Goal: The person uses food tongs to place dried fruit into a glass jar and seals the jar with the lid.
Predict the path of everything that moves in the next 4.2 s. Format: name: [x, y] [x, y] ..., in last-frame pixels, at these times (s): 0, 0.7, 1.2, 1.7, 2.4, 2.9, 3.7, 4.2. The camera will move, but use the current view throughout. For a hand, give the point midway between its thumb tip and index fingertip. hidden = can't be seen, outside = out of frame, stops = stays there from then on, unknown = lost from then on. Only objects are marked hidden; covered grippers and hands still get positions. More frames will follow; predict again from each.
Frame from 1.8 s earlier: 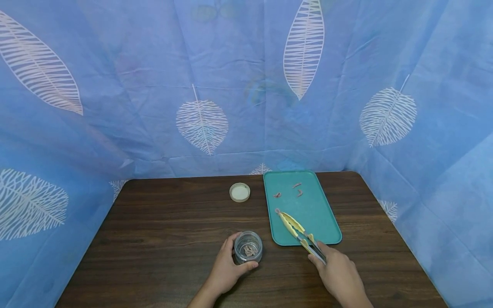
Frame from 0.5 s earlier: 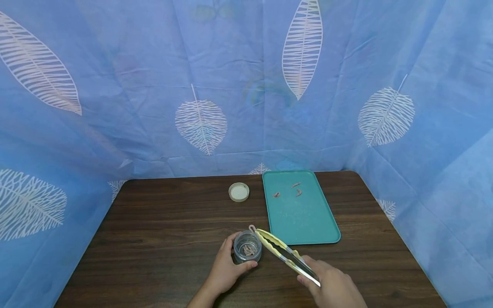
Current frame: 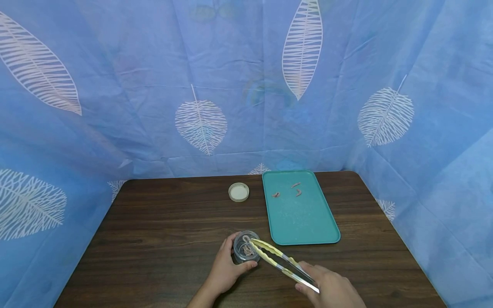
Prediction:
yellow-tipped metal tongs: [283, 263] [292, 257] [292, 251] [303, 234] [313, 222] [317, 215] [313, 211] [313, 211]
right hand: [301, 277] [306, 267] [305, 259] [317, 243] [327, 230] [329, 223] stops

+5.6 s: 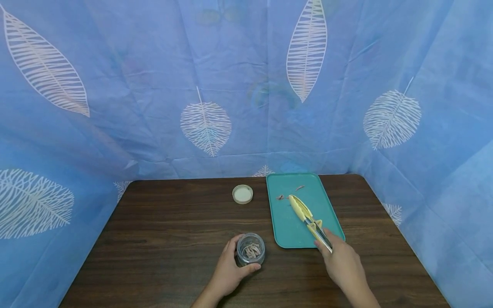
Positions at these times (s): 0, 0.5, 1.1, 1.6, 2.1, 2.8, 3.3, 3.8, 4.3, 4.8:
yellow-tipped metal tongs: [312, 224] [302, 239] [293, 253] [287, 261] [286, 261] [307, 242] [309, 230] [305, 222] [298, 219] [298, 217]
small dried fruit piece: [287, 198] [273, 210] [257, 226] [250, 238] hidden hidden hidden hidden hidden hidden
right hand: [326, 235] [316, 248] [307, 264] [304, 273] [303, 272] [318, 252] [322, 240] [317, 232] [311, 227] [310, 226]

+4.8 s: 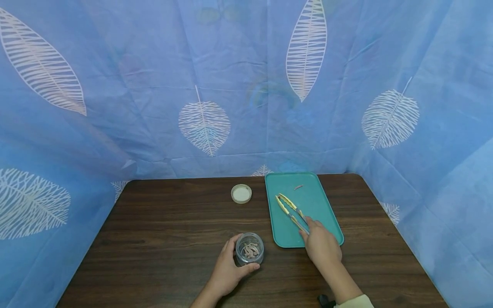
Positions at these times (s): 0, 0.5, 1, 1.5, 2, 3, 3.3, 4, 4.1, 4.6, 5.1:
yellow-tipped metal tongs: [297, 216] [297, 217] [299, 222] [302, 227] [295, 236] [289, 259] [287, 264] [298, 254] [300, 253] [313, 236] [320, 220]
reddish dried fruit piece: [278, 197] [278, 198] [278, 201] [277, 200] [264, 208] [250, 233] [248, 240] hidden hidden hidden hidden
right hand: [309, 225] [311, 227] [313, 232] [316, 238] [309, 248] [305, 271] [303, 275] [310, 264] [312, 263] [325, 245] [331, 225]

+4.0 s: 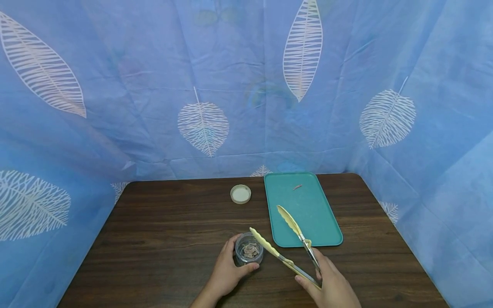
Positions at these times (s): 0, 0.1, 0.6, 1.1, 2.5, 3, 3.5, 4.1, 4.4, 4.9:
yellow-tipped metal tongs: [297, 253] [299, 252] [312, 235] [318, 219] [317, 199] [317, 198] [317, 200] [317, 208] [313, 213] [304, 228]
thin dried fruit strip: [297, 187] [297, 187] [297, 187] [297, 187] [297, 187] [298, 186] [298, 186] [293, 188] [285, 192] [273, 204]
right hand: [309, 263] [310, 262] [323, 244] [329, 224] [328, 204] [330, 204] [330, 205] [329, 215] [324, 221] [315, 235]

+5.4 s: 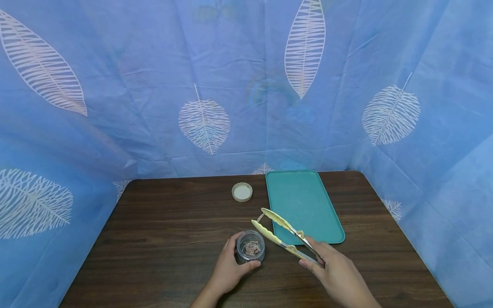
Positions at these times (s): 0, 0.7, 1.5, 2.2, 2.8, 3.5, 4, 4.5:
yellow-tipped metal tongs: [295, 242] [288, 257] [298, 250] [326, 253] [369, 250] [383, 258] [381, 263] [381, 263]
thin dried fruit strip: [260, 217] [251, 236] hidden hidden hidden hidden hidden hidden
right hand: [308, 249] [301, 265] [309, 257] [340, 262] [383, 266] [395, 281] [393, 286] [393, 280]

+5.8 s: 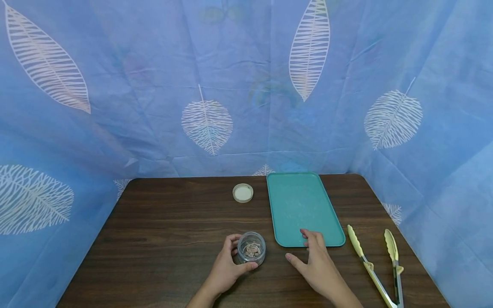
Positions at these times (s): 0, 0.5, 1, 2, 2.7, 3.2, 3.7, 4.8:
left hand: [255, 250] [256, 250] [256, 250] [257, 250] [242, 239] [227, 211] [236, 193] [247, 193]
right hand: [299, 241] [269, 248] [261, 247] stops

